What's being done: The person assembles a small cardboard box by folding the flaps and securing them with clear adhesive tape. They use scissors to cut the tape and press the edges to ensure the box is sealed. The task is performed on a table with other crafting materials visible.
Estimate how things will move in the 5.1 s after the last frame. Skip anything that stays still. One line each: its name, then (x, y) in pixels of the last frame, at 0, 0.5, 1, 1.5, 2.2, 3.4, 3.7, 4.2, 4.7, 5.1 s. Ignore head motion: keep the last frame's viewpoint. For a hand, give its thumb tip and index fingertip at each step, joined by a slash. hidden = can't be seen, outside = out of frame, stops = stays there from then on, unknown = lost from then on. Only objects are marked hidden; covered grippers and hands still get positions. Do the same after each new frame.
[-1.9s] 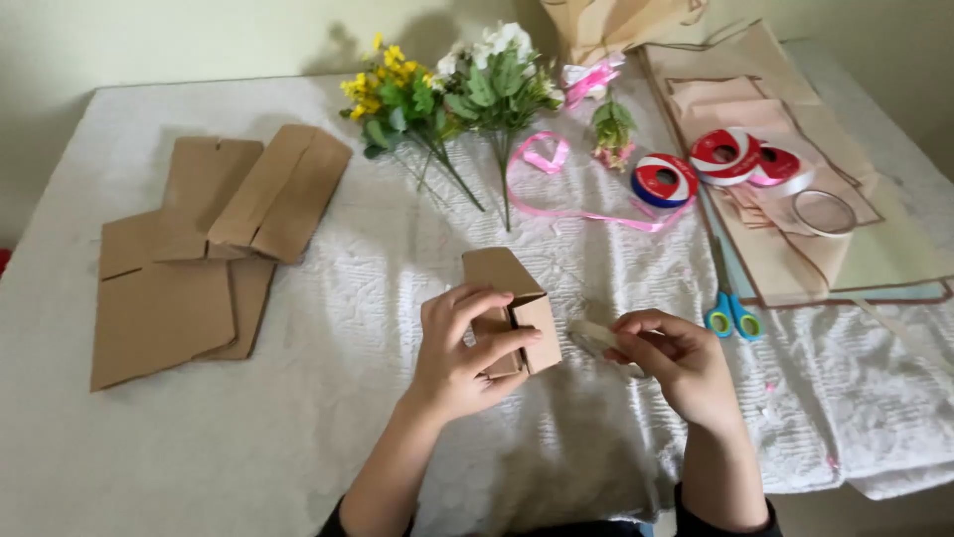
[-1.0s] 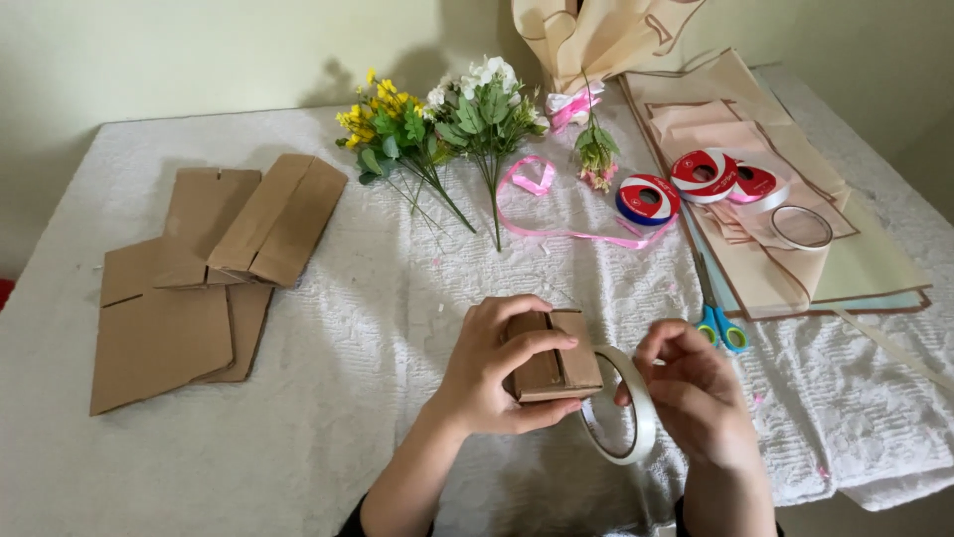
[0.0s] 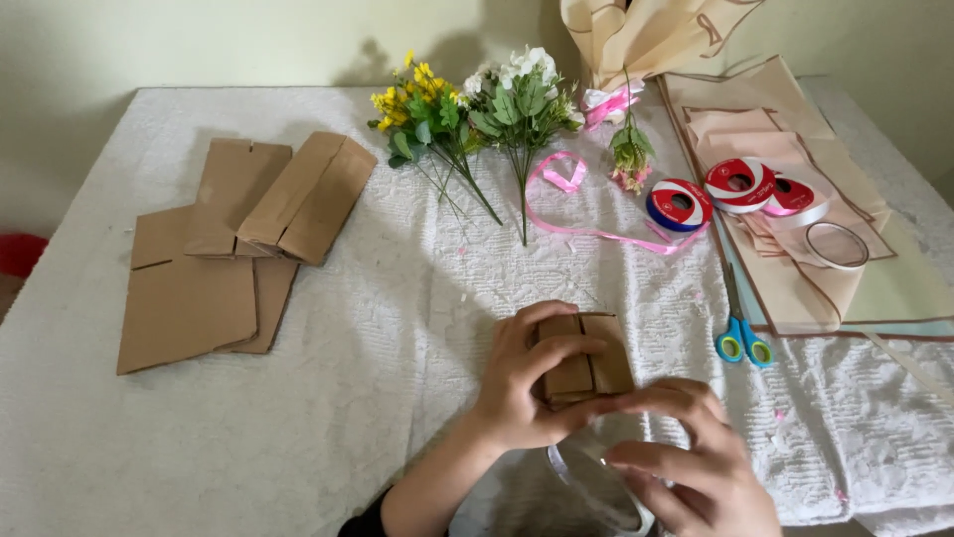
small cardboard box: (581, 359) (573, 363) (577, 365) (579, 359) (584, 353) (602, 362) (622, 341) (618, 335) (609, 346) (598, 336)
roll of clear tape: (599, 480) (593, 467) (602, 479) (595, 475) (603, 467) (598, 418) (623, 406) (620, 405) (568, 403) (573, 428)
left hand: (611, 408)/(594, 343) (591, 420)/(579, 343) (581, 424)/(576, 358) (590, 413)/(578, 351) (645, 488)/(597, 381) (550, 414)/(578, 392) (584, 383)/(608, 357) (667, 422)/(614, 350) (592, 435)/(588, 346) (597, 452)/(602, 377)
right hand: (629, 468)/(610, 456) (617, 437)/(604, 428) (613, 431)/(606, 426) (606, 429)/(581, 419) (623, 402)/(608, 401) (661, 313)/(656, 321) (681, 302)/(676, 310) (661, 303)/(654, 305) (647, 304)/(636, 302) (634, 307)/(626, 302)

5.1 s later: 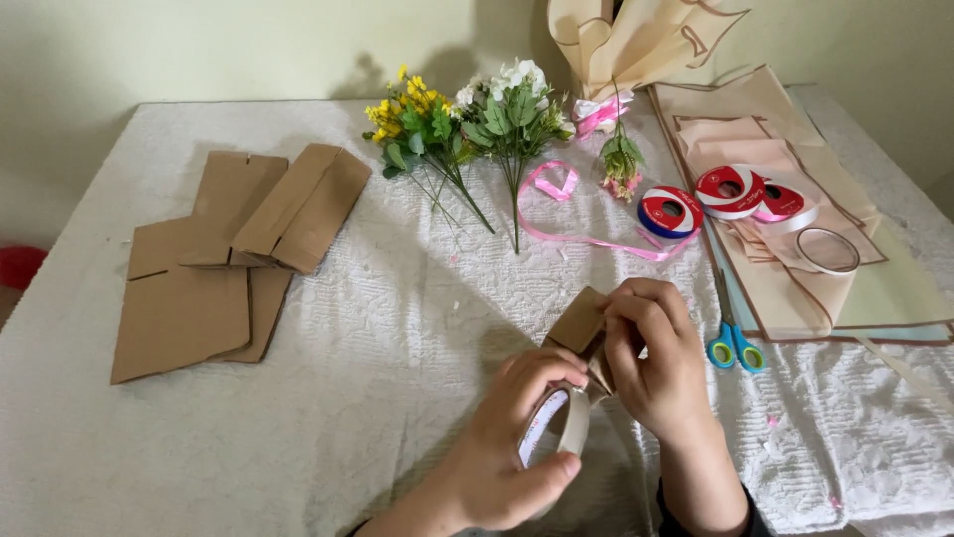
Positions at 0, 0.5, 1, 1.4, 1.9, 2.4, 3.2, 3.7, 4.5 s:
small cardboard box: (584, 343) (583, 344) (583, 344) (590, 353) (589, 356) (588, 358) (592, 360) (587, 361) (591, 373)
roll of clear tape: (555, 434) (541, 433) (536, 442) (539, 429) (530, 426) (560, 449) (559, 454) (551, 453) (546, 450)
left hand: (576, 458)/(585, 383) (562, 437)/(564, 371) (567, 448)/(564, 388) (566, 446)/(563, 384) (548, 456)/(563, 391) (591, 472)/(581, 394) (587, 447)/(592, 375) (584, 441)/(590, 382) (575, 469)/(583, 406)
right hand: (619, 314)/(611, 309) (637, 319)/(625, 318) (638, 339)/(629, 350) (646, 349)/(640, 350) (644, 360)/(616, 361) (635, 319)/(622, 325) (617, 294)/(614, 301) (609, 294)/(603, 298) (593, 332)/(582, 308)

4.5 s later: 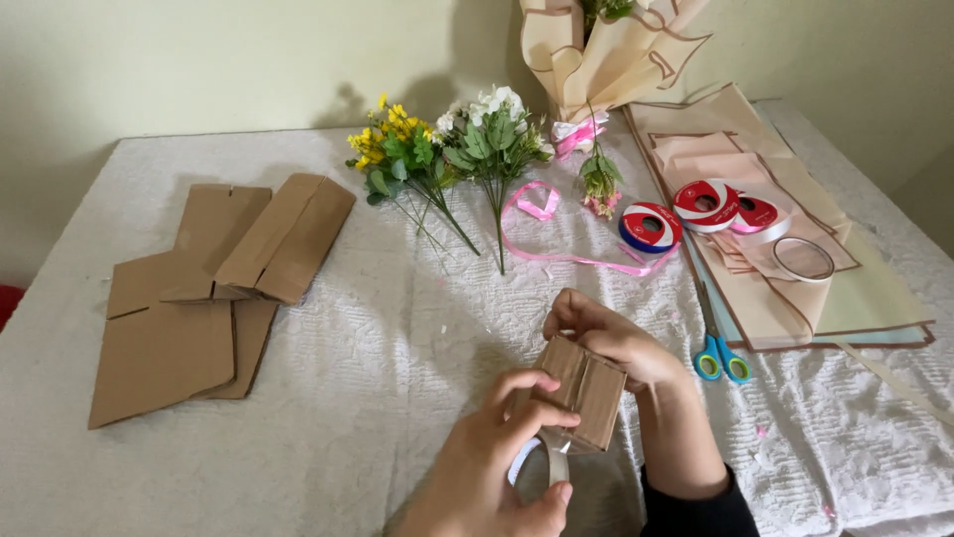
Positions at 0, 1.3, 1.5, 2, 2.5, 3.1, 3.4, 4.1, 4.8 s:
small cardboard box: (580, 392) (588, 376) (606, 362) (640, 327) (639, 323) (624, 321) (627, 323) (619, 318) (633, 320)
roll of clear tape: (538, 474) (545, 476) (560, 457) (633, 394) (631, 383) (622, 366) (623, 374) (614, 378) (552, 303)
blue-handled scissors: (715, 345) (715, 345) (715, 345) (698, 339) (714, 328) (751, 356) (712, 358) (693, 359) (751, 318)
left hand: (567, 492)/(572, 427) (565, 420)/(571, 428) (580, 408)/(592, 400) (665, 312)/(658, 324) (666, 300)/(664, 310) (644, 285)/(644, 292) (651, 291)/(648, 300) (635, 296)/(630, 307) (550, 258)/(549, 260)
right hand: (581, 350)/(569, 326) (592, 412)/(592, 377) (610, 397)/(611, 358) (714, 345)/(713, 331) (718, 346)/(728, 335) (781, 377)/(737, 357) (721, 390)/(704, 355) (696, 397)/(707, 346) (729, 330)/(743, 313)

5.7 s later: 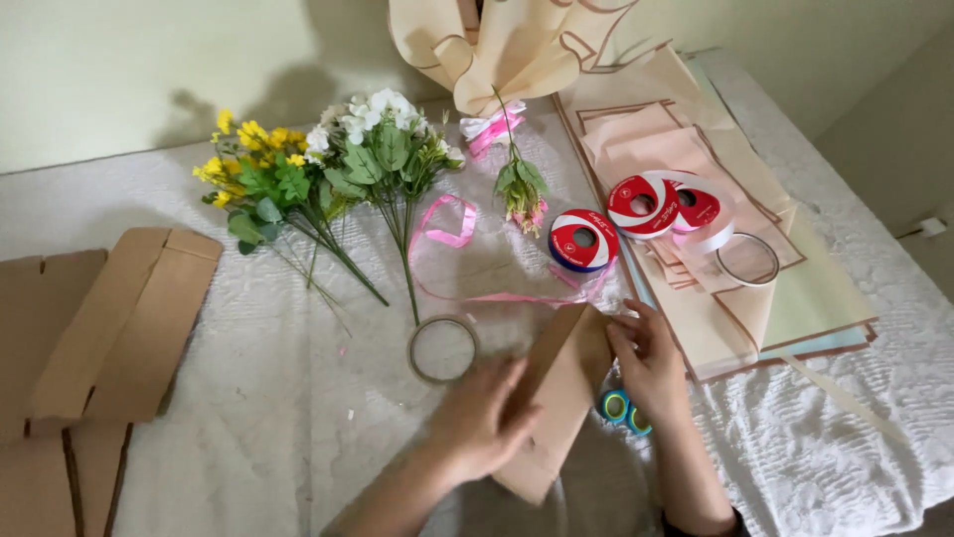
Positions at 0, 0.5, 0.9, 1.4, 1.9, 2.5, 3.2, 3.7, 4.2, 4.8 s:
small cardboard box: (555, 400) outside outside outside outside outside outside outside outside outside
left hand: (540, 405)/(528, 353) outside/(438, 474) outside outside outside outside outside outside outside outside
right hand: (615, 329)/(623, 304) outside/(517, 517) outside outside outside outside outside outside outside outside

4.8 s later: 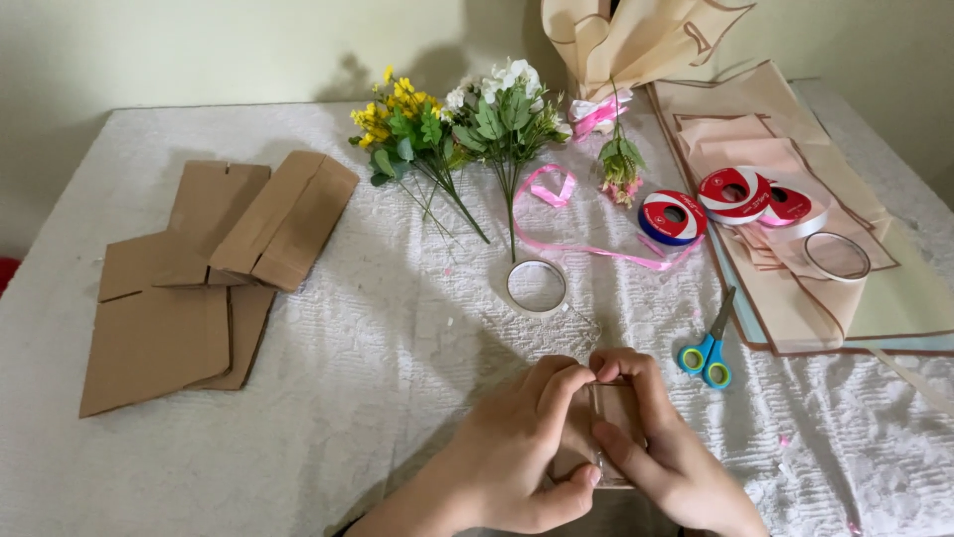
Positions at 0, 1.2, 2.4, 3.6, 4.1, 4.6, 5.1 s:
small cardboard box: (599, 434) (594, 419) (593, 414) (596, 398) (602, 422) (603, 431) (596, 386)
left hand: (593, 473)/(593, 379) (606, 475)/(590, 366) (594, 476)/(588, 360) (607, 455)/(584, 339) (607, 478)/(589, 365) (606, 482)/(586, 373) (599, 453)/(576, 333)
right hand: (604, 423)/(596, 378) (599, 447)/(598, 364) (613, 418)/(589, 361) (620, 340)/(590, 331) (618, 360)/(582, 331) (590, 386)/(572, 356) (645, 424)/(594, 334)

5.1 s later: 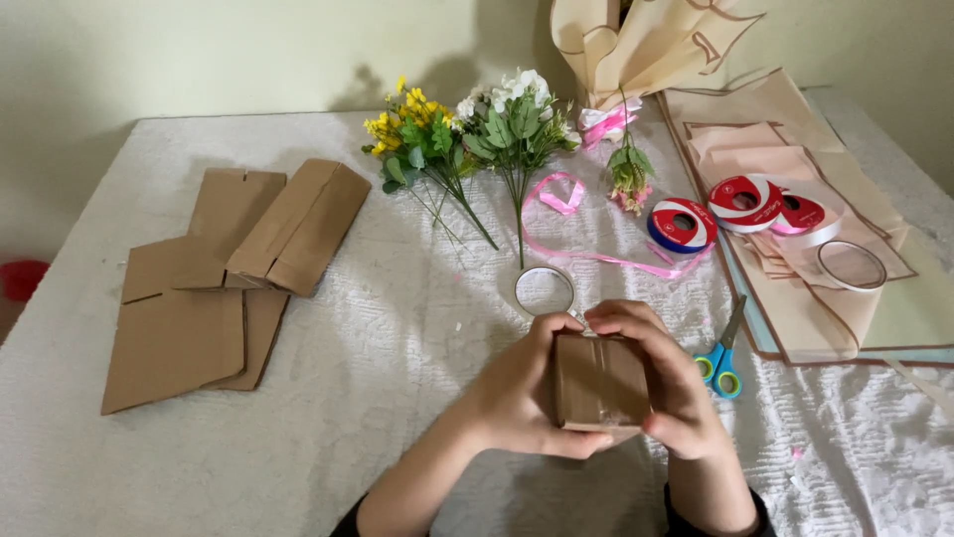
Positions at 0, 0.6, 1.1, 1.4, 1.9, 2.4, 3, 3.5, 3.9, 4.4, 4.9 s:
small cardboard box: (601, 383) (600, 396) (605, 396) (594, 385) (585, 385) (575, 401) (595, 395) (585, 369) (593, 379) (596, 382) (590, 390)
left hand: (603, 448)/(582, 333) (603, 473)/(577, 313) (634, 450)/(614, 348) (620, 441)/(585, 335) (601, 444)/(569, 323) (592, 495)/(543, 327) (617, 476)/(603, 344) (599, 413)/(562, 312) (605, 431)/(566, 338) (599, 431)/(593, 344) (595, 438)/(596, 369)
right hand: (647, 420)/(598, 333) (612, 451)/(620, 349) (617, 449)/(626, 344) (611, 449)/(608, 318) (568, 440)/(553, 328) (579, 451)/(601, 352) (597, 446)/(602, 337) (606, 395)/(593, 336) (620, 421)/(629, 358) (611, 429)/(611, 382) (608, 438)/(599, 418)

